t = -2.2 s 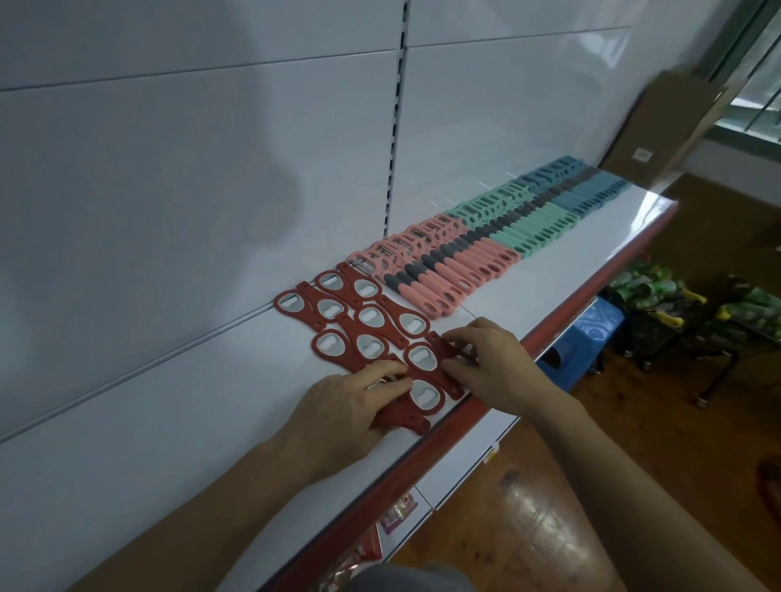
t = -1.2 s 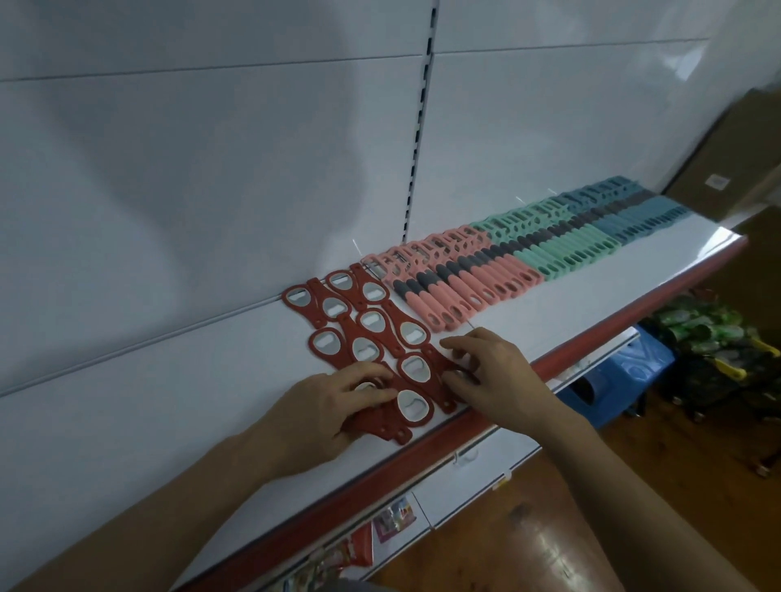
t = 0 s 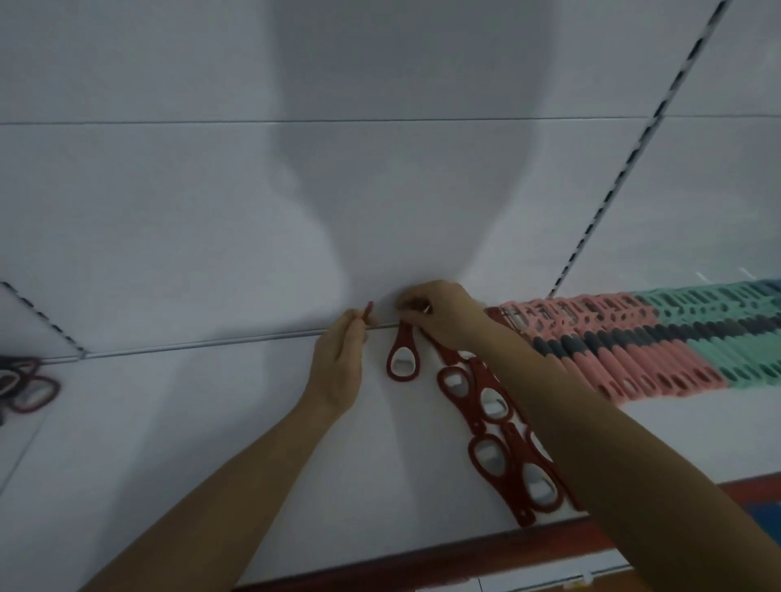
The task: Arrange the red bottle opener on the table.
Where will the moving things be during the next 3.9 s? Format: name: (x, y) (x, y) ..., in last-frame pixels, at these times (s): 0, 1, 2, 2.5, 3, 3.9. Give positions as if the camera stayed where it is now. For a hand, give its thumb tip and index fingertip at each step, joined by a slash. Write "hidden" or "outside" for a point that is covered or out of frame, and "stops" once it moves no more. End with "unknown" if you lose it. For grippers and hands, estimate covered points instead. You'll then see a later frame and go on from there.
red bottle opener: (404, 352) (424, 346) stops
red bottle opener: (365, 316) (383, 341) (421, 397) (433, 413) (443, 412) (440, 411)
left hand: (356, 316)/(371, 329) (374, 339)/(391, 332) (421, 413)/(422, 399) (430, 436)/(435, 422) (439, 435)/(442, 420) (441, 394)/(428, 349)
right hand: (406, 313)/(401, 308) (434, 324)/(413, 313) (469, 358)/(455, 349) (458, 382)/(460, 376) (456, 376)/(468, 377) (522, 352)/(513, 350)

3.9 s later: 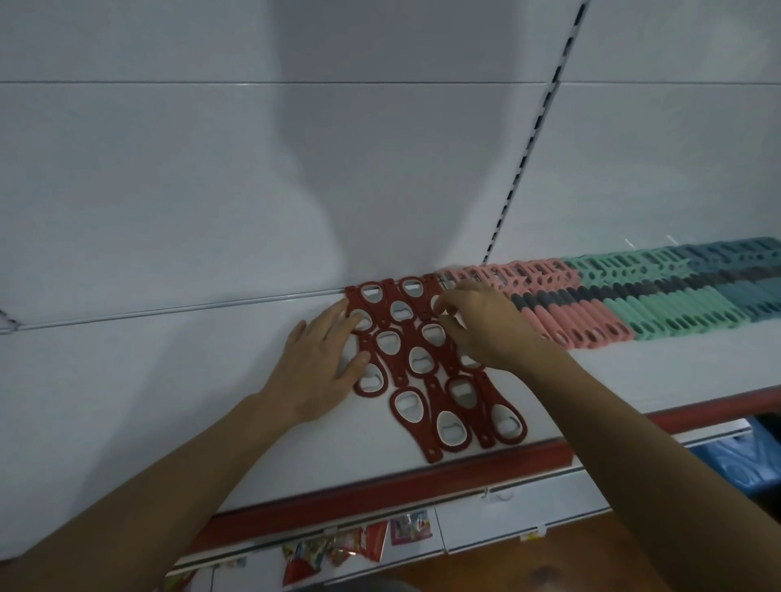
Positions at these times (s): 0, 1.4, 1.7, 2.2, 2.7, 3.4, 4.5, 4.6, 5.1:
left hand: (365, 351)/(359, 313) (247, 387)/(263, 355) outside outside outside outside outside outside outside
right hand: (443, 311)/(437, 310) (369, 339)/(375, 330) (71, 366)/(78, 330) outside outside outside outside outside outside

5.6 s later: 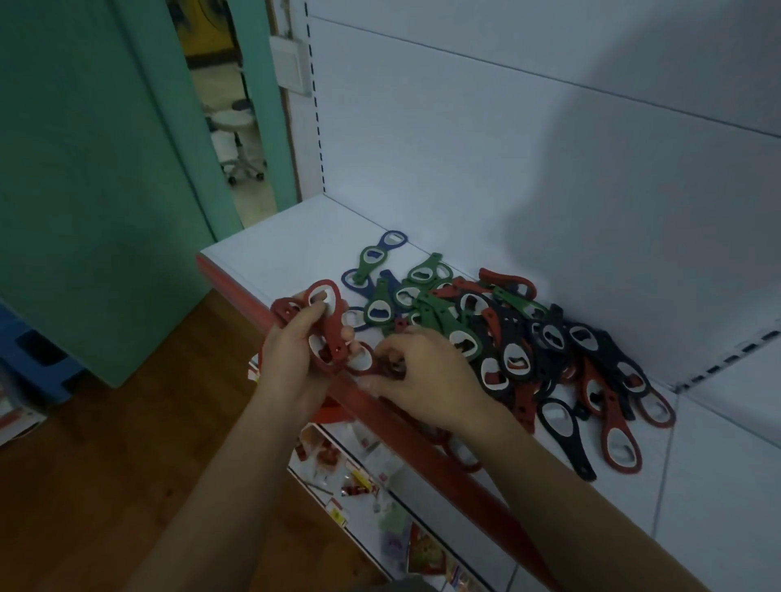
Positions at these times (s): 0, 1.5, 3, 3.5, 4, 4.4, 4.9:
bunch of red bottle openers: (315, 322) (339, 316) (419, 343) (421, 327) (511, 366) (531, 370) (545, 375)
red bottle opener: (425, 417) (425, 417) (446, 366) hidden hidden hidden hidden
red bottle opener: (460, 450) (460, 450) (460, 450) (473, 453) (535, 386) hidden hidden
left hand: (329, 303)/(340, 299) (364, 299)/(361, 279) (449, 330)/(432, 308) (454, 300)/(439, 296) (537, 352)/(529, 329) (556, 356)/(557, 339) (569, 375)/(571, 345)
right hand: (359, 379)/(377, 366) (397, 359)/(402, 332) (435, 358)/(439, 353) (471, 456)/(484, 441) (574, 372)/(560, 374) (624, 397)/(623, 396) (592, 359)/(600, 375)

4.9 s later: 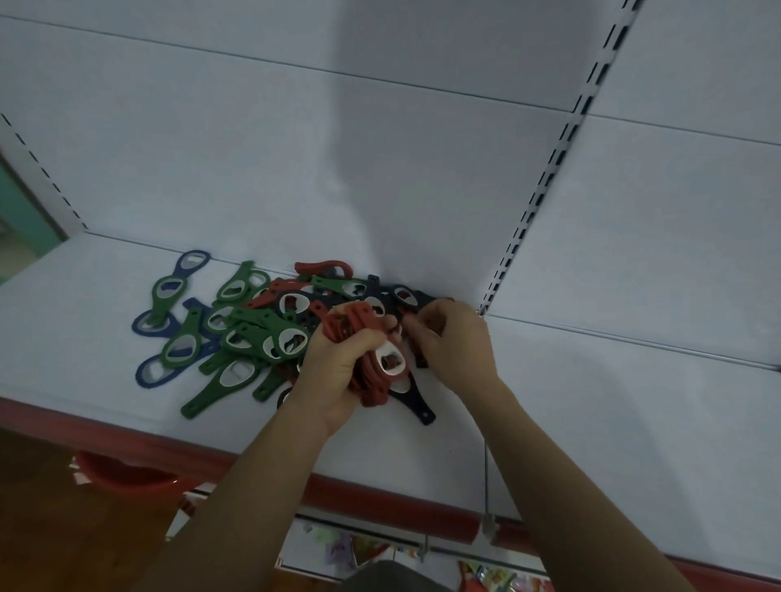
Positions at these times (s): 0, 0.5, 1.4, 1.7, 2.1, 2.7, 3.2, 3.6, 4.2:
bunch of red bottle openers: (366, 349) (402, 331) outside outside outside outside stops
red bottle opener: hidden (455, 323) outside outside outside outside outside outside outside
left hand: (385, 340)/(380, 312) (434, 312)/(416, 300) outside outside outside outside outside outside outside
right hand: (406, 316)/(418, 327) (463, 324)/(463, 326) outside outside outside outside outside outside outside

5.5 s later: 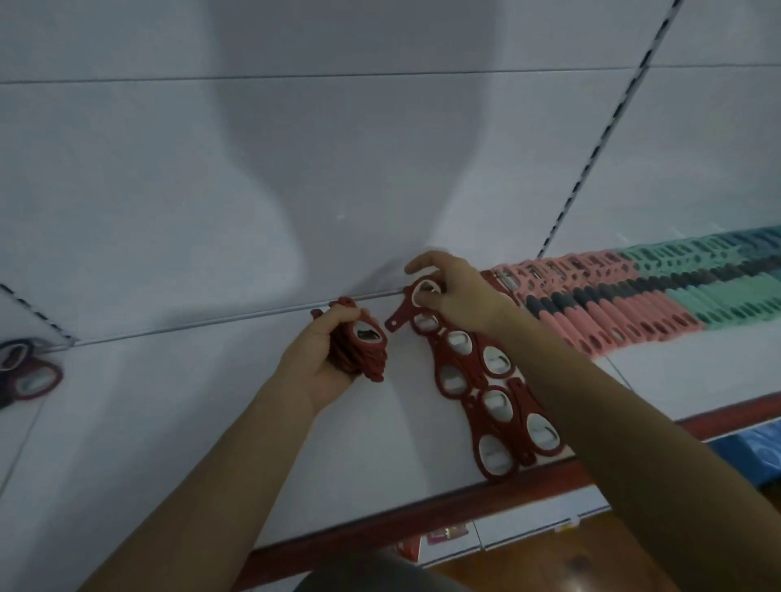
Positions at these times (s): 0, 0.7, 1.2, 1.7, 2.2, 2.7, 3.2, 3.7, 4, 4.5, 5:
bunch of red bottle openers: (355, 338) (343, 331) (346, 332) (349, 334) (349, 341) (348, 342) (342, 342) (345, 349) (348, 355) (352, 367) (378, 371)
red bottle opener: (416, 302) (378, 304) (391, 304) stops
red bottle opener: hidden (352, 313) (353, 314) (356, 316) (420, 307) (397, 357) (390, 375) (402, 360) (399, 375) stops
red bottle opener: hidden hidden hidden hidden hidden hidden hidden hidden (368, 345) (435, 352) (454, 408)
left hand: (365, 315)/(367, 314) (350, 308)/(356, 302) (353, 309)/(357, 304) (356, 312)/(358, 302) (364, 306)/(359, 305) (363, 319)/(364, 317) (352, 317)/(355, 304) (358, 325)/(358, 310) (365, 334)/(373, 316) (379, 342)/(374, 325) (409, 334)/(411, 326)
right hand: (423, 294)/(411, 278) (382, 331)/(379, 326) (394, 336)/(381, 308) (401, 318)/(390, 302) (438, 309)/(437, 294) (418, 354)/(406, 353) (398, 378)/(396, 374) (410, 357)/(409, 358) (408, 349)/(405, 343) (438, 354)/(442, 328) (454, 416)/(451, 404)

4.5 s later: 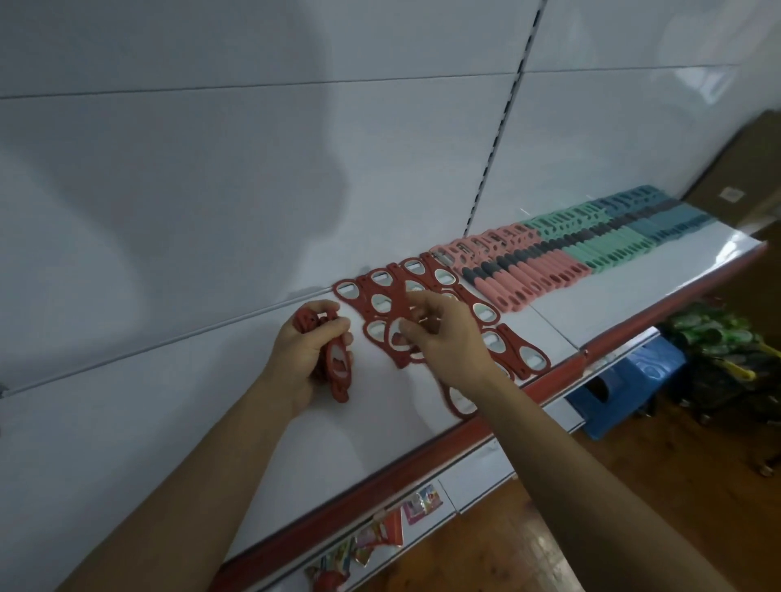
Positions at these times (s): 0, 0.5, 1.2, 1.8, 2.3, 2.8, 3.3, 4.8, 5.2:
bunch of red bottle openers: (330, 352) (355, 348) (352, 353) (356, 355) (346, 350) (276, 326) (272, 323) (289, 339) (285, 337)
red bottle opener: (400, 323) (419, 366) (411, 391) (410, 384) (399, 385) (385, 387) stops
red bottle opener: hidden (359, 344) (356, 349) (360, 350) (351, 299) (337, 326) (330, 308) (323, 306) (323, 306)
red bottle opener: hidden hidden hidden hidden hidden (282, 313) (280, 304) (355, 355) (353, 356)
left hand: (350, 324)/(343, 309) (378, 310)/(377, 304) (375, 317)/(378, 308) (377, 317)/(381, 313) (355, 312)/(374, 311) (281, 296)/(294, 290) (270, 290)/(283, 292) (299, 326)/(306, 305) (300, 325)/(299, 301)
right hand: (404, 323)/(403, 301) (428, 372)/(424, 361) (451, 396)/(422, 379) (426, 391)/(423, 382) (352, 319)/(375, 307) (346, 313)/(346, 309) (335, 317)/(333, 313) (364, 372)/(340, 361) (345, 359)/(347, 347)

